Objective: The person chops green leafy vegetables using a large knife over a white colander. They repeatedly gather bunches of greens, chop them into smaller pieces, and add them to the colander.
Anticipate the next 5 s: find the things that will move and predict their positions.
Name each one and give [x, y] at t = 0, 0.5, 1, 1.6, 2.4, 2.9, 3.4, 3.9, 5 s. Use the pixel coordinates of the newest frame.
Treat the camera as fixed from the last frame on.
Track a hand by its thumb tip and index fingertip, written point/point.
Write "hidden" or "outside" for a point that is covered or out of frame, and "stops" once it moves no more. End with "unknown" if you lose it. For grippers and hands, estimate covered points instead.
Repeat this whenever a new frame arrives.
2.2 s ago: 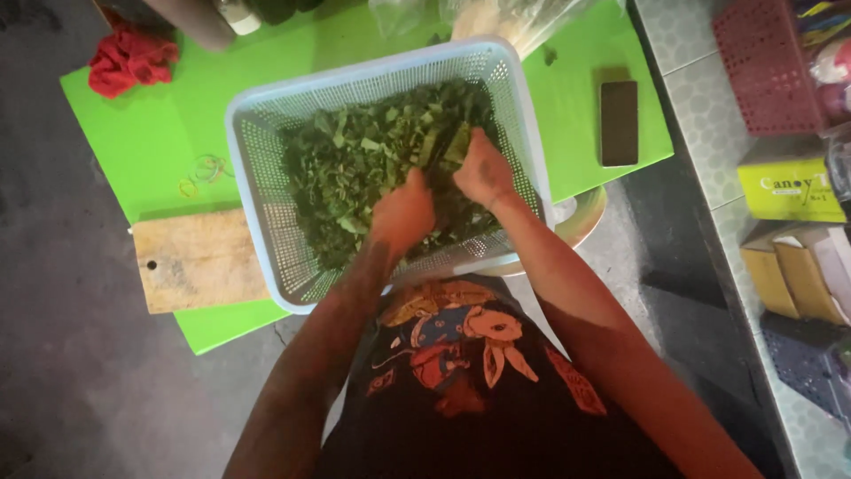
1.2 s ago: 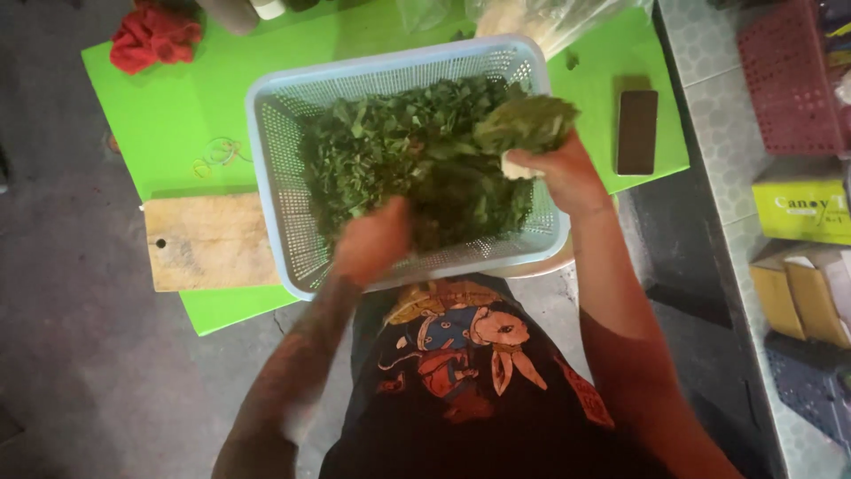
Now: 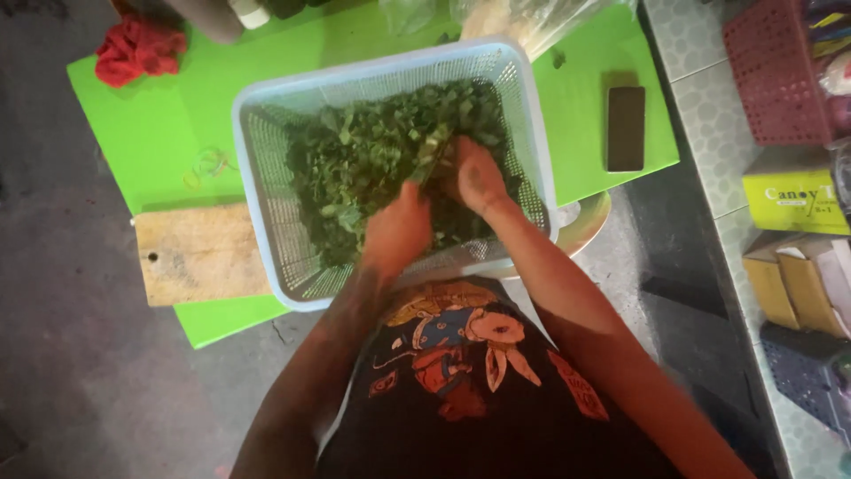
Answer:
cleaver with black handle: [428, 162] [406, 179] [416, 169] [419, 174] [411, 174] [439, 168] [440, 167] [435, 166] [445, 152]
short bunch of leafy greens: [447, 150] [461, 151] [445, 159] [442, 161] [459, 152] [458, 160] [458, 161] [465, 153] [460, 160]
left hand: [429, 204]/[417, 197] [405, 222]/[390, 217] [415, 226]/[399, 214] [425, 216]/[410, 212] [411, 219]/[397, 216] [434, 223]/[419, 212] [440, 205]/[427, 199] [422, 219]/[405, 211] [443, 189]/[430, 187]
right hand: [457, 154]/[449, 141] [435, 171]/[471, 130] [422, 198]/[448, 146] [436, 184]/[447, 154] [448, 180]/[463, 144] [447, 179]/[464, 139] [465, 165]/[463, 148] [461, 179]/[475, 136] [455, 174]/[466, 153]

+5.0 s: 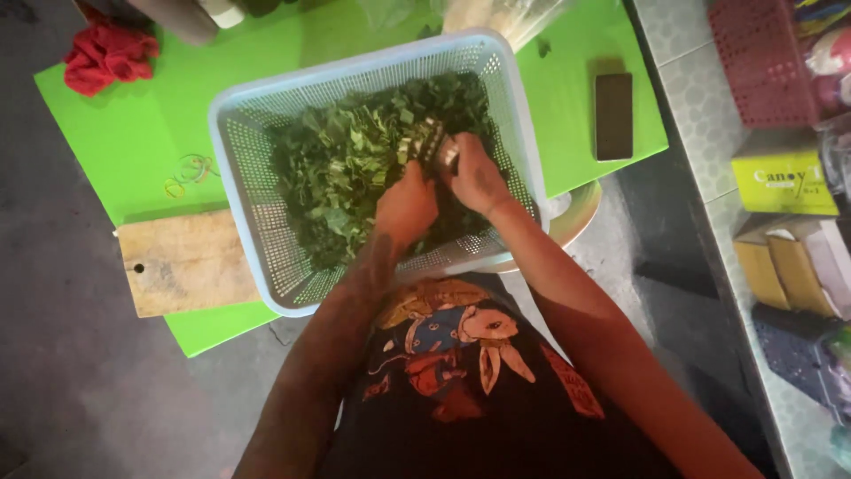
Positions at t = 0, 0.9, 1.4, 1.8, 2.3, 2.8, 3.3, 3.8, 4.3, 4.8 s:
cleaver with black handle: [432, 146] [436, 161] [443, 155] [446, 155] [440, 156] [426, 178] [373, 158] [353, 158] stops
left hand: [432, 184]/[418, 182] [437, 210]/[421, 203] [433, 207]/[420, 201] [439, 200]/[426, 195] [430, 205]/[420, 201] [416, 221]/[400, 217] [374, 214]/[357, 198] [435, 172]/[430, 157] [428, 171]/[423, 168] [430, 163]/[425, 160]
right hand: [444, 168]/[454, 145] [447, 173]/[464, 133] [444, 171]/[459, 139] [464, 146]/[465, 132] [449, 170]/[458, 144] [451, 161]/[463, 137] [447, 156]/[438, 124] [462, 164]/[457, 136] [442, 176]/[438, 148] [434, 170]/[435, 143]

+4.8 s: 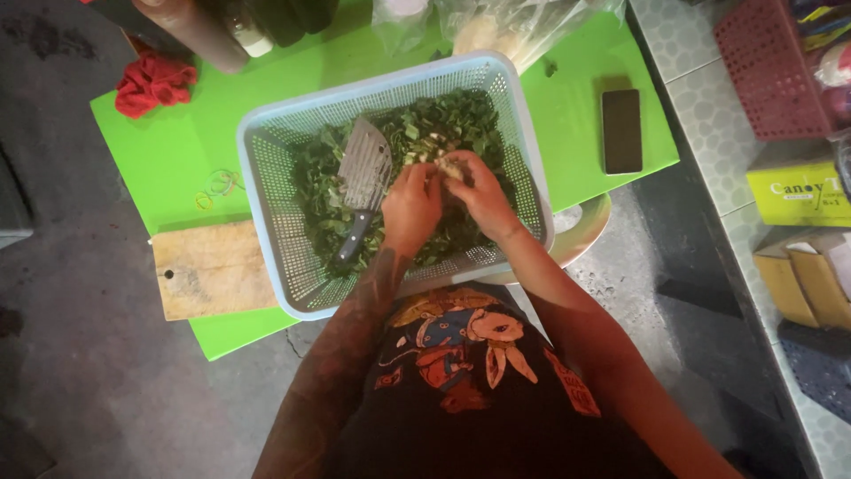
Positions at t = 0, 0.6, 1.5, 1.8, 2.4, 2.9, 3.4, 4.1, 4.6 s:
cleaver with black handle: [364, 173] [364, 173] [364, 173] [365, 172] [387, 186] [334, 223] [371, 202] hidden hidden
short bunch of leafy greens: [451, 169] [462, 159] [449, 182] [417, 169] hidden hidden hidden hidden hidden
large clear plastic bag: [519, 28] [519, 28] [519, 28] [519, 28] [519, 28] [519, 28] [519, 28] outside outside
pile of chopped greens: [399, 181] [399, 181] [399, 181] [399, 181] [393, 185] [395, 180] [419, 171] stops
thin rubber band: [443, 168] [454, 162] [194, 187] hidden hidden hidden hidden hidden hidden
left hand: [437, 177]/[432, 175] [457, 179]/[455, 181] [212, 189]/[205, 190] [372, 226]/[352, 223] [384, 227]/[366, 223] [339, 251]/[320, 248] [371, 258]/[351, 254] [517, 12]/[528, 7] [463, 24]/[457, 24]
right hand: [441, 184]/[441, 158] [447, 171]/[452, 146] [436, 187]/[440, 162] [412, 198]/[417, 135] [437, 164]/[450, 134] [446, 218]/[439, 184] [520, 11]/outside [515, 63]/[520, 68] [553, 60]/[563, 85]

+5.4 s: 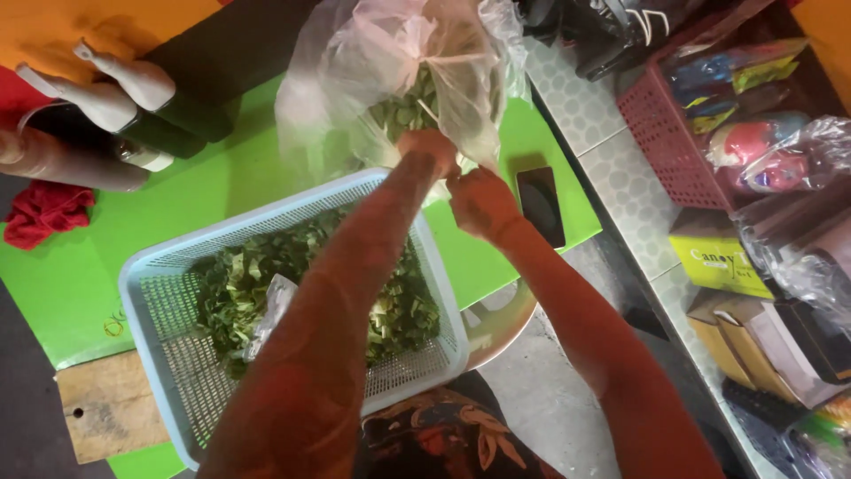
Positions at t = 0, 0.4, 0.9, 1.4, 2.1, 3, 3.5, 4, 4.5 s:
large clear plastic bag: [406, 87] [414, 80] [412, 85] [412, 82] [412, 91] [433, 95] [439, 82] [430, 80] [421, 84]
left hand: [456, 163]/[444, 159] [451, 154]/[436, 156] [454, 155]/[443, 157] [448, 156]/[438, 150] [457, 136]/[440, 144] [417, 120]/[419, 114] [442, 82]/[401, 34] unknown
right hand: [452, 197]/[462, 197] [453, 212]/[451, 193] [448, 210]/[448, 199] [452, 207]/[448, 201] [454, 206]/[450, 192] [467, 146]/[465, 121] [502, 47]/outside [421, 176]/[416, 138] [432, 150]/[433, 152]

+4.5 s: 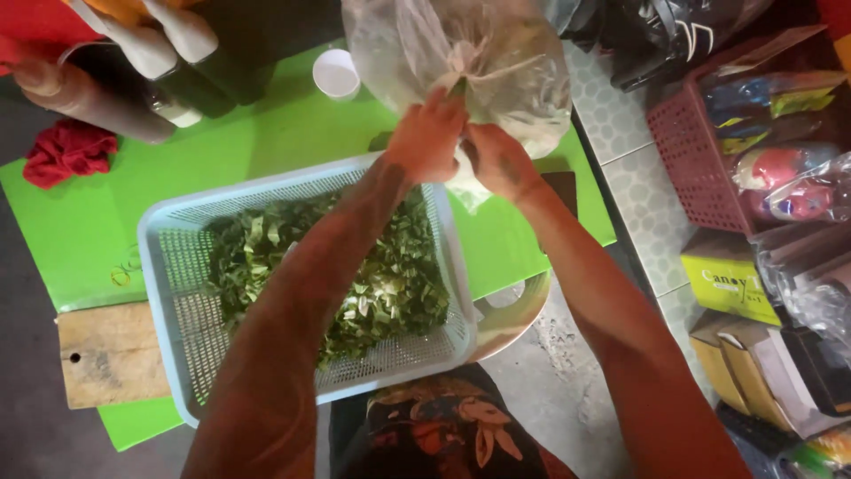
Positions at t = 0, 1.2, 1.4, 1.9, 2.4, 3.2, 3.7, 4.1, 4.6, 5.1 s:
large clear plastic bag: [465, 73] [473, 68] [478, 62] [465, 76] [472, 80] [459, 45] [456, 67] [453, 92] [455, 83] [468, 71]
left hand: [454, 157]/[463, 117] [433, 100]/[444, 97] [343, 80]/[351, 76] [344, 80]/[351, 78] [337, 76]/[340, 68] [506, 144]/[494, 138] [496, 165]/[486, 167] [471, 172]/[462, 175] [494, 178]/[495, 168] [485, 202]/[497, 176]
right hand: [461, 143]/[462, 146] [514, 128]/[517, 131] [533, 143]/[543, 155] [491, 177]/[492, 185] [520, 178]/[524, 193] [531, 97]/[525, 103] [583, 75]/[580, 78] [541, 153]/[523, 157] [512, 148]/[538, 110] [557, 49]/[592, 32]

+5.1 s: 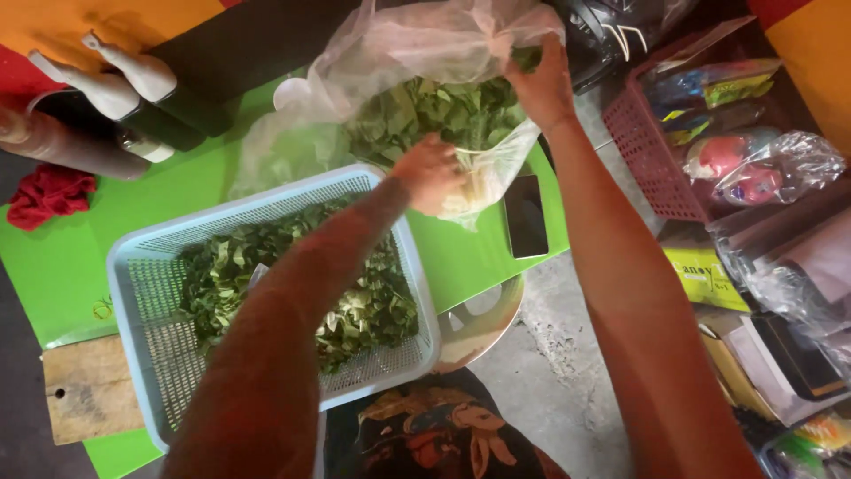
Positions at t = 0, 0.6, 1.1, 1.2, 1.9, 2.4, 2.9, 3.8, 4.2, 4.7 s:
cleaver with black handle: [259, 282] [259, 282] [259, 282] [259, 282] [259, 282] [259, 282] [259, 282] [240, 311] [234, 320] [187, 301]
long bunch of leafy greens with pale stems: [432, 130] [432, 132] [426, 140] [430, 131] [437, 126] [413, 92] [88, 146] [338, 240] [281, 341] [251, 348]
large clear plastic bag: [419, 87] [409, 86] [400, 90] [401, 81] [401, 77] [408, 98] [411, 81] [308, 154] stops
pile of chopped greens: [312, 286] [312, 286] [312, 286] [312, 286] [312, 286] [312, 286] [312, 286] [312, 286] [294, 288] [288, 290]
left hand: [451, 210]/[460, 183] [449, 183]/[462, 161] [443, 181]/[466, 139] [437, 180]/[467, 119] [455, 166]/[466, 92] [425, 83]/[374, 28] [100, 139]/outside [265, 308]/[254, 295] [218, 370]/[214, 347] [215, 331]/[203, 333]
right hand: [500, 59]/[532, 40] [454, 151]/[450, 152] [462, 129]/[443, 144] [470, 120]/[452, 135] [467, 148]/[473, 128] [470, 157]/[484, 130] [454, 125]/[497, 109] [401, 227]/[414, 157] [387, 295]/[417, 219] [316, 311]/[332, 249]

